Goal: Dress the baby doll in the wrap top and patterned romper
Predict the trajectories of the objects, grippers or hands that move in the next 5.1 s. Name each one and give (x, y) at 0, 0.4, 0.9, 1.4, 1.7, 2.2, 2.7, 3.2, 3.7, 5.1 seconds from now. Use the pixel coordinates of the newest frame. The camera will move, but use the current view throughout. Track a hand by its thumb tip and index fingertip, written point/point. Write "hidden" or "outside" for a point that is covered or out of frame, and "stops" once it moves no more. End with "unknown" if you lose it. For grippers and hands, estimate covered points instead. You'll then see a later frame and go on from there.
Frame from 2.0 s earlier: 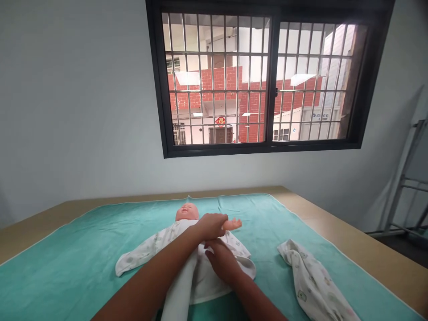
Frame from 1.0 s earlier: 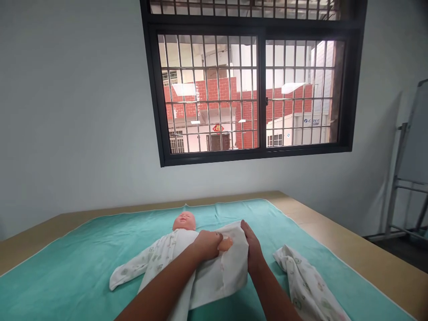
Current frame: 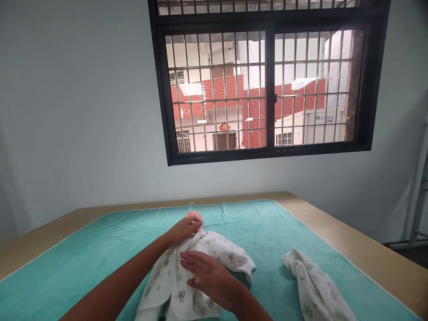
baby doll: (184, 263) (184, 263) (182, 272) (180, 263) (187, 255) (208, 245) (210, 248) (207, 253) stops
white patterned wrap top: (186, 266) (183, 266) (181, 270) (171, 263) (174, 253) (198, 239) (202, 239) (170, 246) stops
patterned romper pants: (316, 287) (316, 287) (316, 287) (316, 287) (316, 287) (316, 287) (316, 287) (316, 287) (322, 301) (158, 312)
left hand: (203, 224)/(202, 226) (189, 224)/(192, 226) (156, 257)/(161, 245) (165, 247)/(172, 235) (175, 241)/(179, 229) (192, 231)/(196, 222) (191, 236)/(195, 223) (183, 259)/(190, 249) (189, 281)/(201, 278) (116, 245)/(130, 251)
right hand: (195, 287)/(189, 256) (202, 268)/(196, 252) (224, 258)/(218, 237) (215, 245)/(207, 232) (217, 236)/(212, 226) (230, 227)/(225, 217) (231, 231)/(226, 219) outside outside (219, 215)/(225, 253)

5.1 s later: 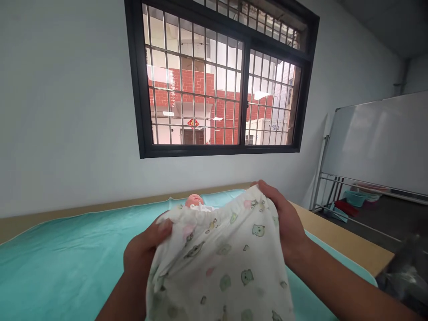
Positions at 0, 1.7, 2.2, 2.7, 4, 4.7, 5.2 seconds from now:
patterned romper pants: (221, 263) (261, 259) (243, 250) (234, 245) (232, 251) (229, 255) (230, 257)
left hand: (176, 218)/(182, 225) (260, 314)/(250, 292) (245, 262)/(238, 263) (227, 233)/(229, 233) (212, 244)/(218, 236) (208, 243)/(213, 236) (216, 241)/(219, 238)
right hand: (258, 185)/(263, 211) (261, 223)/(255, 242) unknown

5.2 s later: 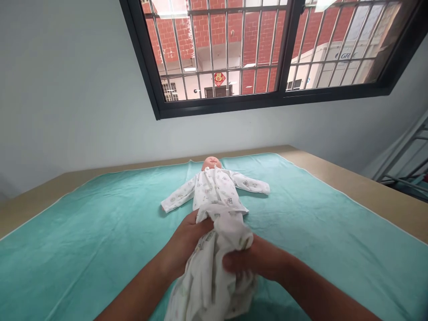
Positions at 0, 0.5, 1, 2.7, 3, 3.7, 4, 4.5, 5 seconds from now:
patterned romper pants: (214, 267) (219, 258) (215, 270) (245, 281) (249, 277) (259, 261) (257, 262) (261, 262) (241, 263)
left hand: (217, 216)/(226, 210) (203, 226)/(218, 210) (224, 244)/(239, 237) (245, 297)/(248, 288) (262, 288)/(264, 278) (267, 277)/(261, 251) (256, 272)/(262, 258) (252, 282)/(261, 256) (230, 256)/(237, 244)

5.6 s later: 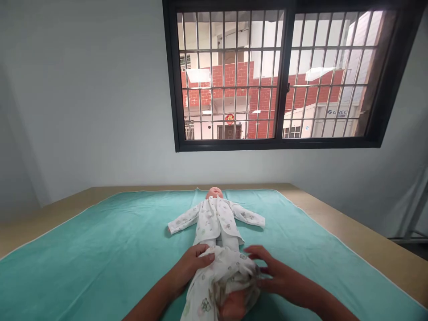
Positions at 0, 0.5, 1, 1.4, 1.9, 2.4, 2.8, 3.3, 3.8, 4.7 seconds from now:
patterned romper pants: (221, 278) (217, 265) (210, 262) (214, 253) (214, 253) (206, 257) (203, 258) (209, 258) (205, 259) (202, 262)
left hand: (216, 253)/(219, 256) (208, 238)/(217, 241) (200, 236)/(208, 232) (212, 261)/(220, 248) (209, 254)/(218, 248) unknown
right hand: (254, 277)/(242, 254) (216, 257)/(214, 254) (216, 261)/(213, 258) (206, 243)/(206, 246) (214, 246)/(211, 241) (208, 256)/(202, 250) (203, 262)/(197, 253) (204, 246)/(198, 243) (207, 258)/(199, 251) (203, 258)/(202, 254)

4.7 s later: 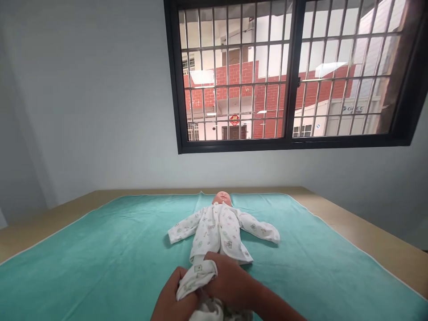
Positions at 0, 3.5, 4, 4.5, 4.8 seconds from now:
patterned romper pants: (204, 290) (195, 296) (193, 299) (195, 295) (199, 307)
right hand: (205, 285)/(204, 279) outside/(188, 288) outside/(181, 293) (203, 317)/(190, 280) (198, 310)/(195, 281)

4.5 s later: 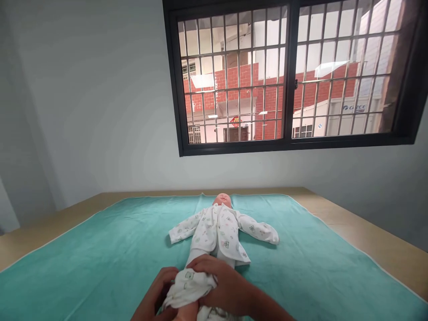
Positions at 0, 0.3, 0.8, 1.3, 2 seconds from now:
white patterned wrap top: (218, 232) (218, 232) (215, 226) (212, 219) (208, 220)
patterned romper pants: (193, 290) (197, 301) (208, 292) stops
left hand: (180, 297)/(180, 275) (178, 302)/(182, 276) (196, 249)/(196, 238) (179, 225)/(181, 228) (199, 251)/(200, 251)
right hand: (199, 308)/(187, 274) (193, 302)/(192, 276) (222, 243)/(222, 236) (233, 230)/(236, 235) (229, 247)/(231, 251)

